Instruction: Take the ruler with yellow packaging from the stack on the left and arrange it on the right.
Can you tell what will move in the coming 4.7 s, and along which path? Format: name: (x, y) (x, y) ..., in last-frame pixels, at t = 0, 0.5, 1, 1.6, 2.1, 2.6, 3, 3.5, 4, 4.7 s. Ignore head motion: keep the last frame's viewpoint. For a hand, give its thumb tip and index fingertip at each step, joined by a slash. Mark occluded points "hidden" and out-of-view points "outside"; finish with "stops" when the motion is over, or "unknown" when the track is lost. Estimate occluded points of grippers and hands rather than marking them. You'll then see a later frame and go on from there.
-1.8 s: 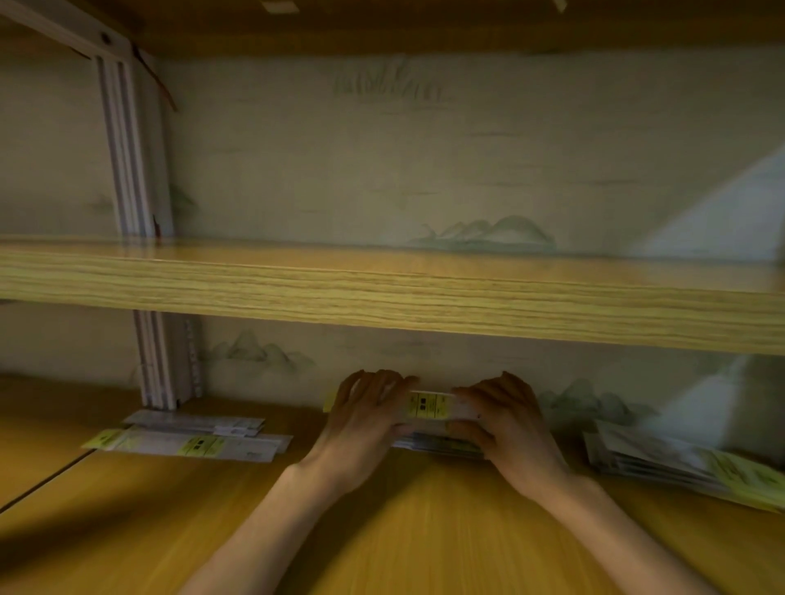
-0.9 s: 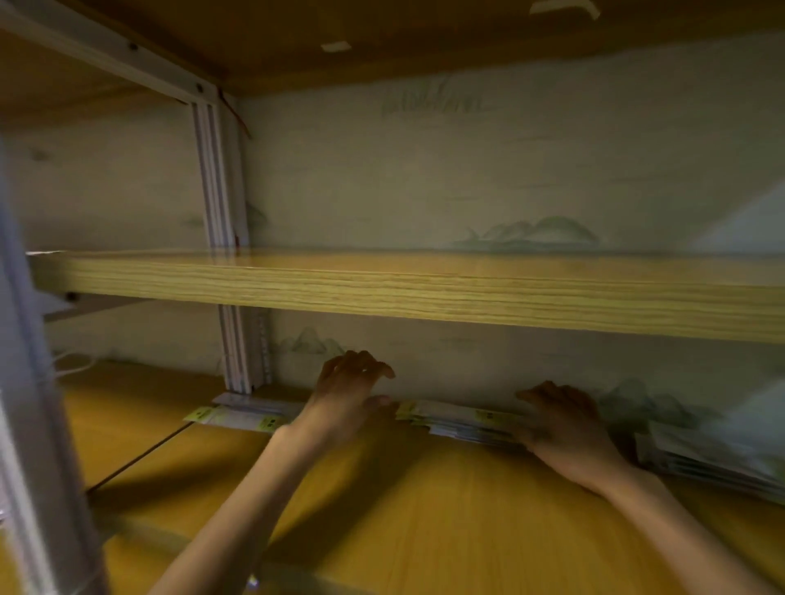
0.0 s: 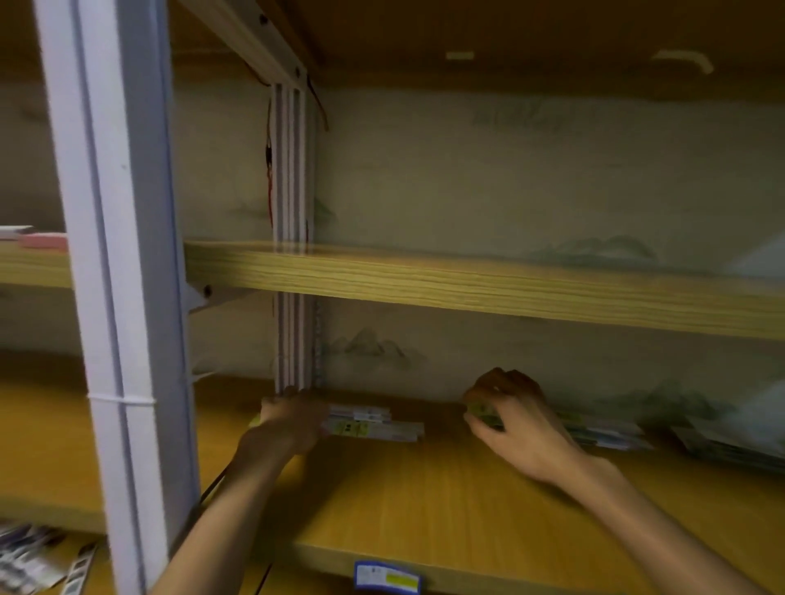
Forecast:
ruler in yellow packaging: (343, 428) (347, 430) (433, 398) (503, 400) (504, 412) (499, 415) (547, 430) (589, 400) (565, 415) (570, 416)
ruler in white packaging: (343, 412) (343, 412) (343, 412) (343, 412) (355, 411) (380, 367) (458, 361) (526, 364) (533, 379) (581, 391)
left hand: (324, 421)/(327, 403) (337, 432)/(326, 413) (412, 382)/(414, 377) (338, 392)/(355, 374) (341, 406)/(342, 406) (353, 393)/(375, 363) (436, 384)/(459, 351) (497, 384)/(516, 351) (502, 399)/(520, 367) (557, 388)/(567, 343)
right hand: (464, 410)/(459, 396) (479, 424)/(471, 407) (458, 427)/(458, 383) (527, 416)/(522, 388) (527, 424)/(521, 390) (525, 426)/(518, 395) (579, 450)/(567, 414) (610, 411)/(618, 393) (589, 427)/(589, 403) (583, 399)/(575, 379)

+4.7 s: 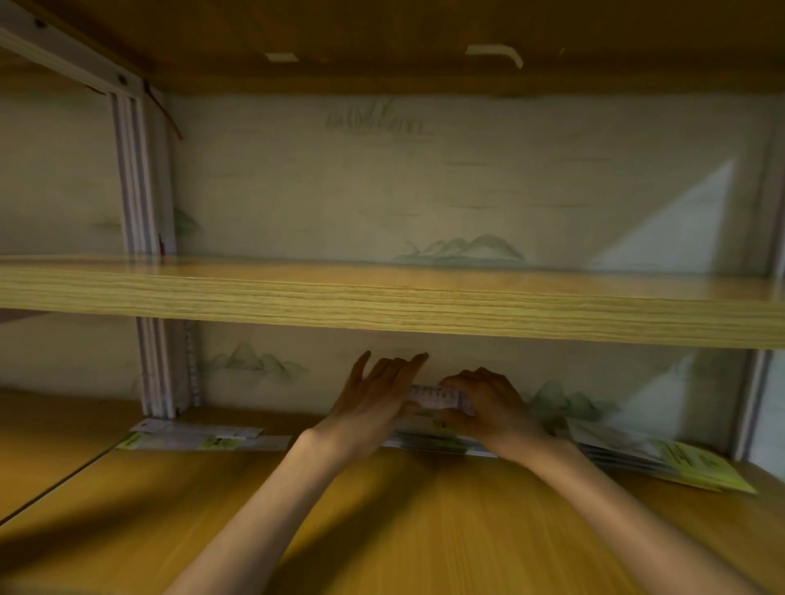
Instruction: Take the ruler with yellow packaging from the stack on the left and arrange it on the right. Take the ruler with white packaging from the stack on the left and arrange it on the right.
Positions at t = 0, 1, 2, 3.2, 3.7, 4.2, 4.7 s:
ruler in white packaging: (427, 397) (422, 425) stops
ruler in white packaging: (196, 429) (196, 429) (196, 429) (230, 417) (239, 420) (281, 403) (281, 404)
left hand: (411, 396)/(419, 347) (232, 408)/(247, 377) (192, 433)/(196, 433) (237, 422)/(242, 401) (236, 434)/(241, 374) (214, 454)/(210, 442) (214, 451)/(218, 433)
right hand: (436, 406)/(438, 385) (420, 421)/(426, 387) (270, 425)/(282, 403) (274, 440)/(283, 384) (283, 433)/(279, 398) (320, 429)/(318, 394) (322, 427)/(316, 393)

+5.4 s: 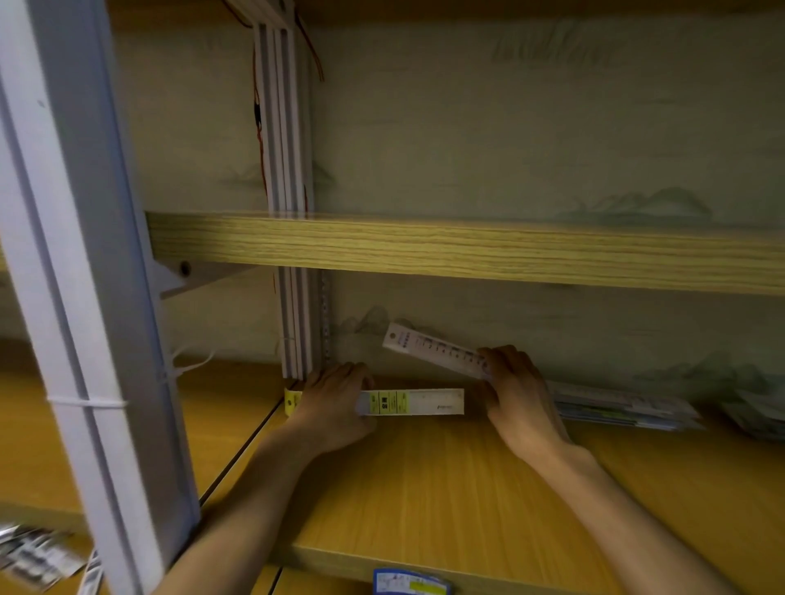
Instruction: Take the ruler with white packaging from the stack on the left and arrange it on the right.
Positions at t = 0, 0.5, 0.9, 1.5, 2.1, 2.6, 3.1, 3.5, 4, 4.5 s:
ruler in white packaging: (446, 353) (451, 349) (512, 363) (626, 371) (591, 393) (612, 388) hidden hidden hidden hidden
ruler in yellow packaging: (374, 402) (376, 393) (379, 368) (480, 356) (534, 361) (598, 361) (618, 358) (601, 377) (588, 391) (602, 394)
left hand: (376, 416)/(372, 380) (378, 402)/(384, 369) (361, 382)/(379, 351) (439, 370)/(440, 347) (495, 367)/(499, 344) (555, 365)/(568, 340) (578, 360)/(590, 317) (555, 362)/(554, 326) (548, 385)/(546, 356) (556, 391)/(551, 358)
right hand: (485, 384)/(481, 347) (494, 374)/(485, 343) (563, 386)/(551, 355) (670, 385)/(652, 359) (628, 406)/(619, 376) (618, 384)/(609, 321) (617, 369)/(606, 344) (614, 385)/(607, 368) (611, 402)/(605, 392) (616, 402)/(605, 377)

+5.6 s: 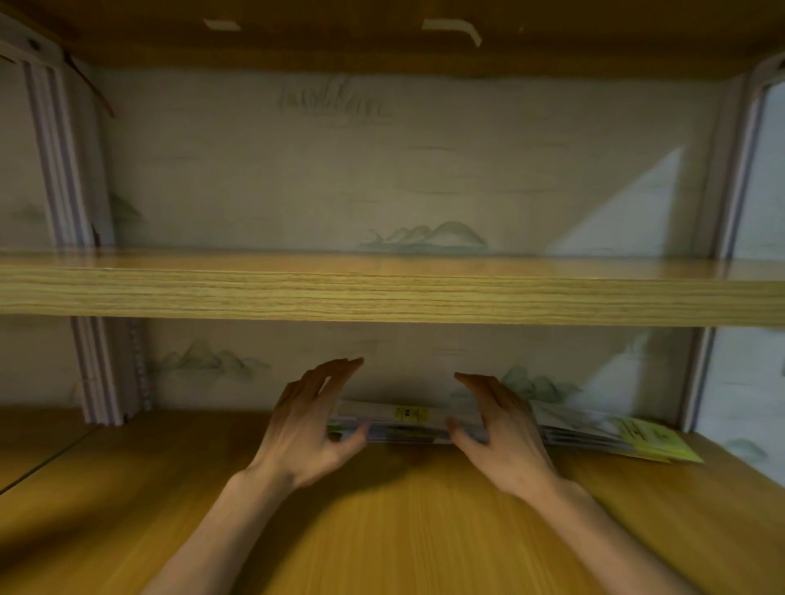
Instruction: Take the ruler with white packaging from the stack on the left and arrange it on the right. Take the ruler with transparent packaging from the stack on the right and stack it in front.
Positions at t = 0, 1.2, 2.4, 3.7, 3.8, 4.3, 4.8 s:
clear ruler set pack with yellow header: (611, 427) (611, 427) (602, 423) (611, 441) (580, 442) (526, 447) (519, 412)
clear ruler set pack with yellow header: hidden hidden hidden hidden (667, 449) (611, 430) (620, 421)
left hand: (369, 424)/(359, 355) (482, 417)/(469, 351) (567, 429)/(543, 396) (573, 471)/(553, 411) (538, 468)/(525, 410) (492, 483)/(472, 421) (491, 447)/(465, 391)
right hand: (448, 420)/(456, 373) (615, 439)/(609, 389) (593, 446)/(577, 398) (617, 433)/(601, 381) (622, 405)/(608, 379) (606, 447)/(590, 410) (621, 438)/(603, 392)

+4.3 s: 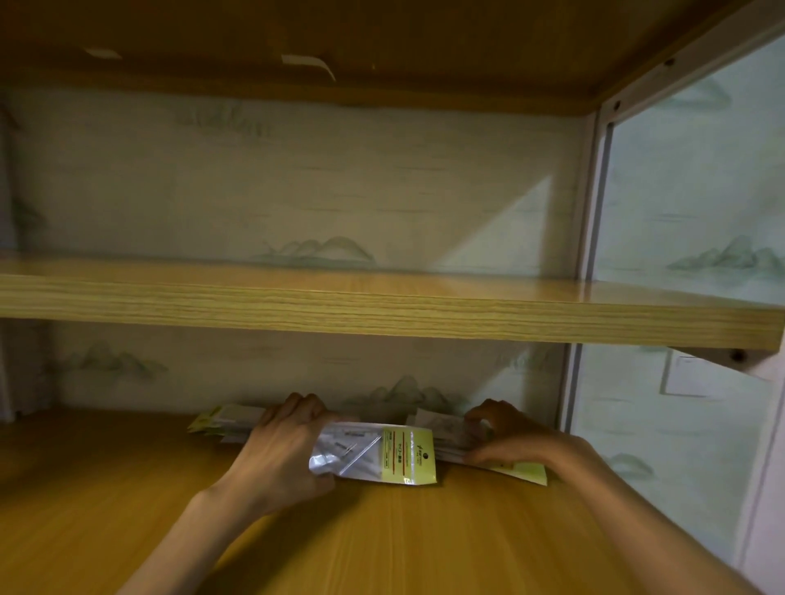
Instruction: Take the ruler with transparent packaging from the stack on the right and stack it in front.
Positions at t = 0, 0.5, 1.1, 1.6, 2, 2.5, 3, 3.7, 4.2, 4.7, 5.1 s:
clear ruler set pack with yellow header: (370, 451) (363, 417) (384, 418) (415, 440) (417, 443) (466, 469) (491, 501) (493, 538) (500, 545) stops
clear ruler set pack with yellow header: (469, 439) (468, 430) (489, 502) (486, 542) (493, 552) (493, 552) (493, 552) hidden hidden hidden hidden
clear ruler set pack with yellow header: hidden hidden (497, 464) (497, 464) (497, 464) (497, 464) (497, 464) (497, 464) (497, 464) (497, 464) (486, 444)
left hand: (332, 484)/(332, 426) (331, 450)/(326, 397) (353, 454)/(345, 398) (380, 476)/(372, 414) (386, 478)/(376, 415) (447, 504)/(434, 427) (453, 479)/(444, 424) (437, 479)/(433, 428) (440, 475)/(439, 425) (416, 467)/(415, 415) (413, 462)/(413, 413)
right hand: (465, 456)/(465, 420) (471, 446)/(468, 402) (492, 532)/(474, 468) (474, 567)/(458, 508) (485, 516)/(477, 479) (452, 507)/(447, 430) (475, 533)/(467, 471) (480, 561)/(468, 504) (470, 530)/(462, 473) (465, 456)/(465, 408) (467, 454)/(466, 423)

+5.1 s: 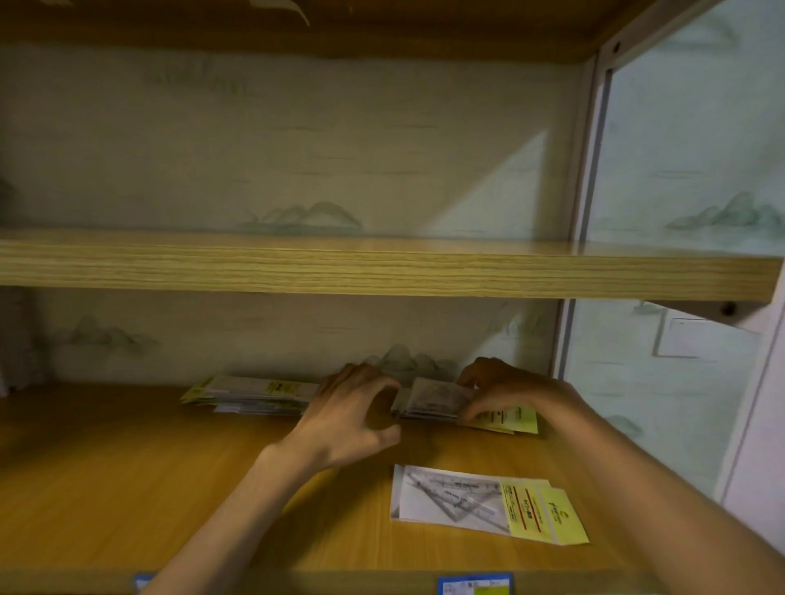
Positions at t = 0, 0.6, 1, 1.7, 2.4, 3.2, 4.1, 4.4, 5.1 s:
clear ruler set pack with yellow header: (464, 402) (442, 407) (448, 454) (434, 444) (436, 440) (372, 394) (356, 366) (372, 373) (399, 406)
clear ruler set pack with yellow header: hidden hidden hidden (426, 399) (426, 399) (426, 399) (459, 402) (474, 422) (483, 497)
left hand: (401, 426)/(402, 378) (415, 434)/(417, 366) (427, 447)/(423, 385) (405, 437)/(400, 404) (413, 454)/(414, 386) (338, 428)/(356, 375) (352, 403)/(344, 344) (351, 395)/(350, 342) (360, 416)/(364, 357)
right hand: (456, 417)/(457, 388) (427, 420)/(421, 377) (430, 450)/(429, 411) (428, 462)/(430, 418) (423, 446)/(424, 423) (464, 365)/(451, 354) (456, 424)/(450, 368) (464, 447)/(454, 387) (472, 522)/(446, 462)

